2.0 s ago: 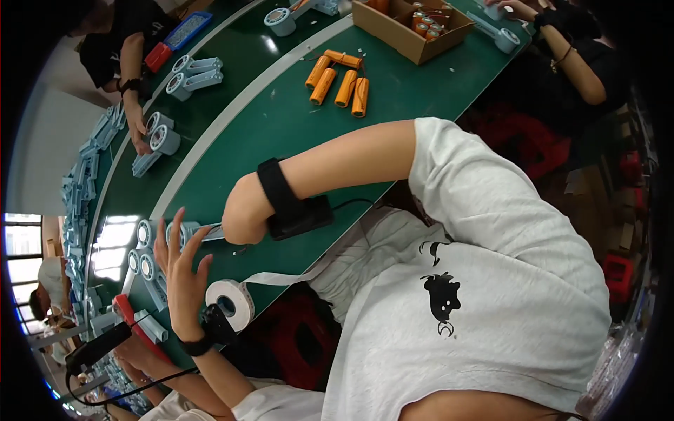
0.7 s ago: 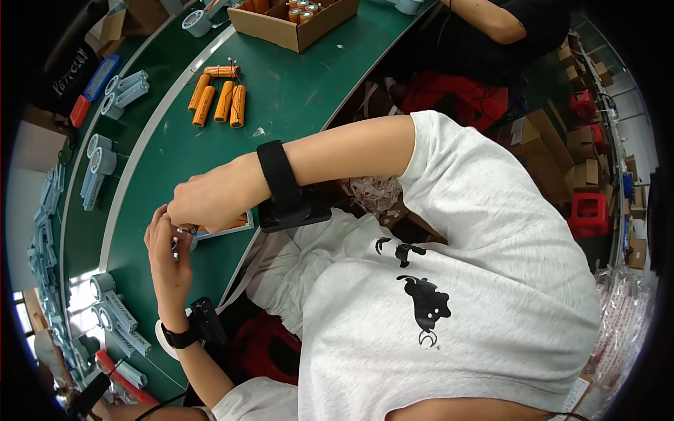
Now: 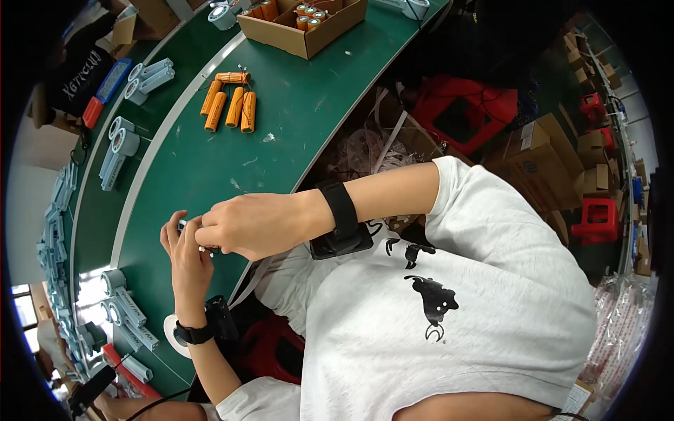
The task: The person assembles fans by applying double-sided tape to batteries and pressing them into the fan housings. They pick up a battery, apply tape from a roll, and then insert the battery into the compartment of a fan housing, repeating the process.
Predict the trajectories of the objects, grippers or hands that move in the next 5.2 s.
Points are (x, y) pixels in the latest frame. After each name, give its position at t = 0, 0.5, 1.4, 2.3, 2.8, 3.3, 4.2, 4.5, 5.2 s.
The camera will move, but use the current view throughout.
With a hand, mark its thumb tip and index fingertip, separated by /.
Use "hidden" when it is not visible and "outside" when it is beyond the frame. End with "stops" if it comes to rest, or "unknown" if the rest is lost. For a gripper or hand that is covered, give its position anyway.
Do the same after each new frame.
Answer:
white double-sided tape roll: (180, 334) (180, 334) (180, 334) (197, 344) (172, 298) (178, 206) (194, 210) (190, 243) (177, 253)
orange battery: hidden hidden (200, 187) (113, 129) stops
orange battery: (249, 112) (249, 112) (249, 112) (255, 102) (214, 283) (262, 156) (198, 151) (125, 115) (235, 242)
light blue fan housing: (198, 236) (192, 228) (178, 201) (224, 3) stops
light blue fan housing: (120, 294) (120, 294) (120, 294) (120, 294) (120, 294) (120, 294) (120, 294) (120, 294) (162, 220)
left hand: (199, 245)/(202, 224) (198, 238)/(195, 220) (162, 238)/(157, 202) (200, 344)/(169, 341) (191, 296)/(178, 301) (204, 228)/(186, 203) (231, 222)/(203, 214) (216, 251)/(199, 246) (142, 201)/(128, 196)
right hand: (226, 243)/(212, 241) (228, 237)/(216, 236) (224, 187)/(208, 174) (264, 114)/(266, 106) (216, 314)/(218, 305) (246, 178)/(239, 174) (188, 147)/(187, 147) (128, 84)/(122, 85) (264, 258)/(244, 249)

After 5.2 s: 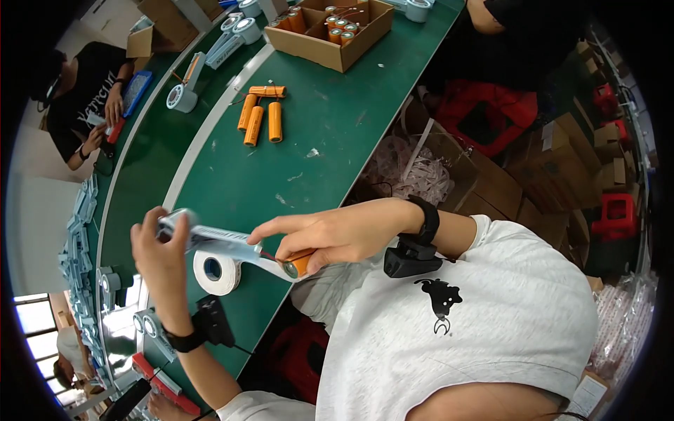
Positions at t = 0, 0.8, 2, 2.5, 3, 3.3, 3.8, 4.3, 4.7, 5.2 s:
white double-sided tape roll: (216, 268) (216, 268) (216, 268) (216, 268) (216, 268) (217, 269) (226, 248) (218, 251) (222, 255) (226, 235)
orange battery: (301, 262) (341, 203) (286, 212) (290, 182) (208, 82) stops
orange battery: (275, 121) (275, 121) (275, 121) (275, 121) (278, 106) (282, 188) (294, 238) (298, 196) (248, 229) (242, 181)
light blue fan housing: (202, 236) (286, 192) (272, 214) (269, 189) (197, 102) stops
left hand: (179, 217)/(163, 211) (268, 238)/(265, 218) (263, 224)/(253, 225) (229, 231)/(231, 193) (146, 178)/(132, 168) (239, 293)/(219, 281) (265, 259)/(234, 243) (225, 259)/(211, 236) (251, 251)/(228, 245) (247, 227)/(240, 233)
right hand: (313, 273)/(292, 265) (342, 214)/(336, 212) (288, 208)/(273, 204) (285, 180)/(262, 169) (288, 123)/(274, 83) (274, 213)/(259, 149) (277, 268)/(278, 248) (291, 217)/(291, 206) (247, 236)/(238, 215) (233, 152)/(228, 149)

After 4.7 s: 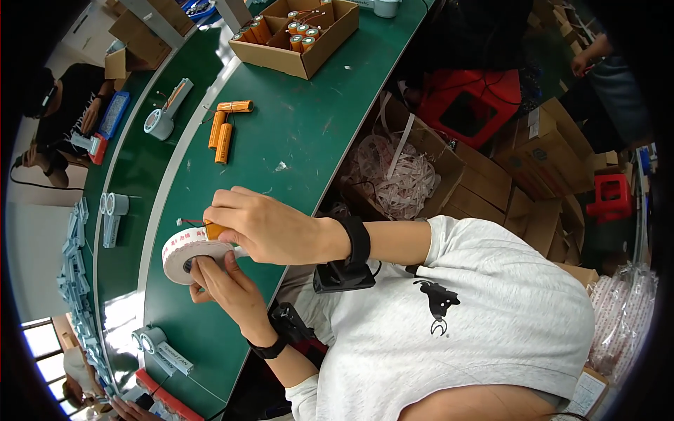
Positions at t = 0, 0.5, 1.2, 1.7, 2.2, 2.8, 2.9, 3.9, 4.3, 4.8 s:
white double-sided tape roll: (197, 257) (204, 240) (231, 199) stops
orange battery: (219, 230) (218, 188) (238, 167) (225, 228) (237, 259) (249, 286) (250, 289) (213, 319) (215, 302) (183, 199)
light blue fan housing: (116, 214) (116, 214) (116, 214) (126, 224) (183, 298) (189, 268) (192, 266) (205, 313) (207, 300) (167, 211)
light blue fan housing: (106, 214) (106, 214) (106, 214) (124, 239) (167, 272) stops
left hand: (228, 255)/(207, 250) (226, 232)/(221, 239) (124, 197)/(104, 184) (159, 249)/(138, 266) (167, 266)/(163, 231) (198, 271)/(188, 242) (198, 271)/(191, 244) (232, 280)/(222, 281) (228, 285)/(216, 278) (150, 248)/(142, 217)
right hand: (221, 238)/(212, 218) (208, 159)/(204, 156) (264, 149)/(246, 140) (274, 244)/(260, 236) (240, 299)/(238, 295) (276, 278)/(275, 277) (276, 278)/(275, 277) (259, 272)/(243, 271) (250, 269)/(231, 262) (227, 166)/(219, 155)

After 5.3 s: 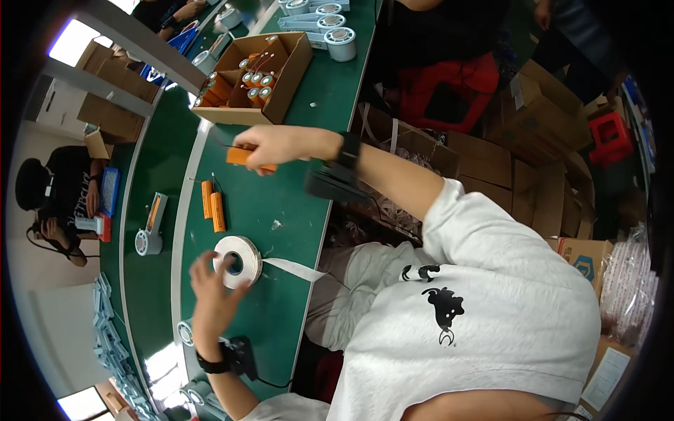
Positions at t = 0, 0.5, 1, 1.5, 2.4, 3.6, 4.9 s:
white double-sided tape roll: (237, 262) (215, 306) (216, 343) (191, 362) (217, 335) (244, 269) (244, 269)
orange battery: (249, 160) (278, 283) (289, 281) (222, 309) (219, 313) hidden (262, 339)
light blue fan housing: (190, 335) (190, 335) (190, 335) (190, 335) (190, 335) (226, 340) (250, 339)
left hand: (236, 279)/(210, 249) (239, 302)/(215, 300) (229, 346)/(207, 332) (212, 354)/(183, 344) (236, 328)/(224, 325) (225, 348)/(222, 342) (246, 334)/(242, 338)
right hand: (251, 179)/(242, 172) (276, 315)/(275, 306) (284, 292)/(279, 282) (237, 301)/(222, 286) (216, 312)/(211, 302) (286, 345)/(285, 338) (264, 329)/(251, 318)

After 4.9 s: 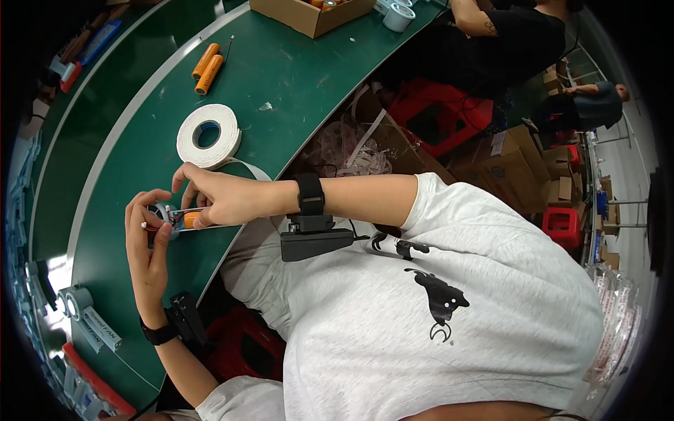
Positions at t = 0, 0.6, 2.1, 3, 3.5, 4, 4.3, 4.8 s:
white double-sided tape roll: (209, 136) (209, 136) (128, 157) (126, 251) (157, 187) (136, 193) (159, 169) (182, 144)
orange battery: (197, 220) (205, 212) outside stops
orange battery: (209, 75) (209, 75) (267, 173) (248, 159) (232, 135) (187, 94) (193, 101) (221, 88)
light blue fan housing: (177, 220) (185, 214) outside stops
left hand: (166, 224)/(159, 227) (166, 229)/(158, 212) (146, 177)/(113, 139) (139, 259)/(114, 237) (186, 203)/(166, 181) (167, 199)/(148, 187) (197, 186)/(188, 174) (82, 268)/(63, 257)
right hand: (191, 226)/(180, 207) (190, 229)/(175, 212) (249, 208)/(239, 191) (221, 179)/(236, 182) (216, 149)/(206, 131) (177, 117)/(172, 113) (197, 69)/(196, 70) (208, 93)/(187, 77)

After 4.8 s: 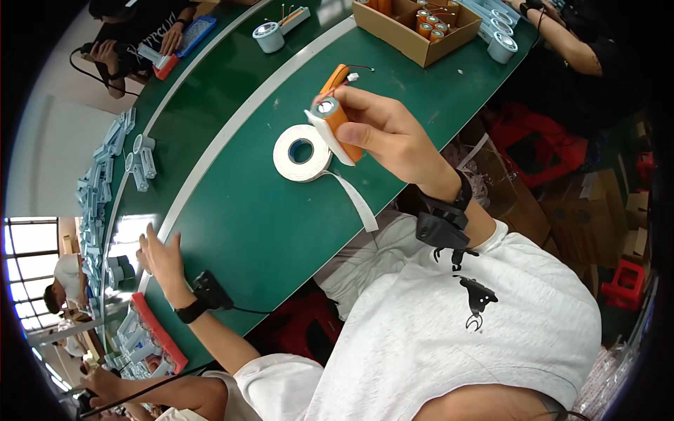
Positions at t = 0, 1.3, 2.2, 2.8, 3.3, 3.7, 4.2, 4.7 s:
white double-sided tape roll: (302, 153) (302, 153) (302, 153) (302, 153) (302, 153) (302, 153) (286, 141) (203, 232)
orange battery: (340, 129) hidden (269, 308) (280, 292) (259, 231) (162, 157) (211, 106) (211, 106)
orange battery: (334, 80) (334, 80) (334, 80) (334, 80) (334, 80) (315, 76) (357, 171) (402, 194)
light blue fan housing: hidden (272, 266) (254, 280) (265, 282) (234, 240) (158, 174) (197, 129) (197, 129)
left hand: (179, 240)/(161, 228) (262, 272)/(260, 264) (260, 266)/(255, 269) (261, 270)/(255, 275) (200, 252)/(190, 223) (156, 175)/(137, 157) (291, 179)/(279, 149) (200, 256)/(180, 212)
right hand: (329, 131)/(306, 110) (344, 272)/(350, 269) (288, 267)/(279, 264) (282, 264)/(273, 260) (272, 220)/(264, 207) (321, 95)/(318, 91) (331, 191)/(334, 181) (378, 215)/(369, 200)

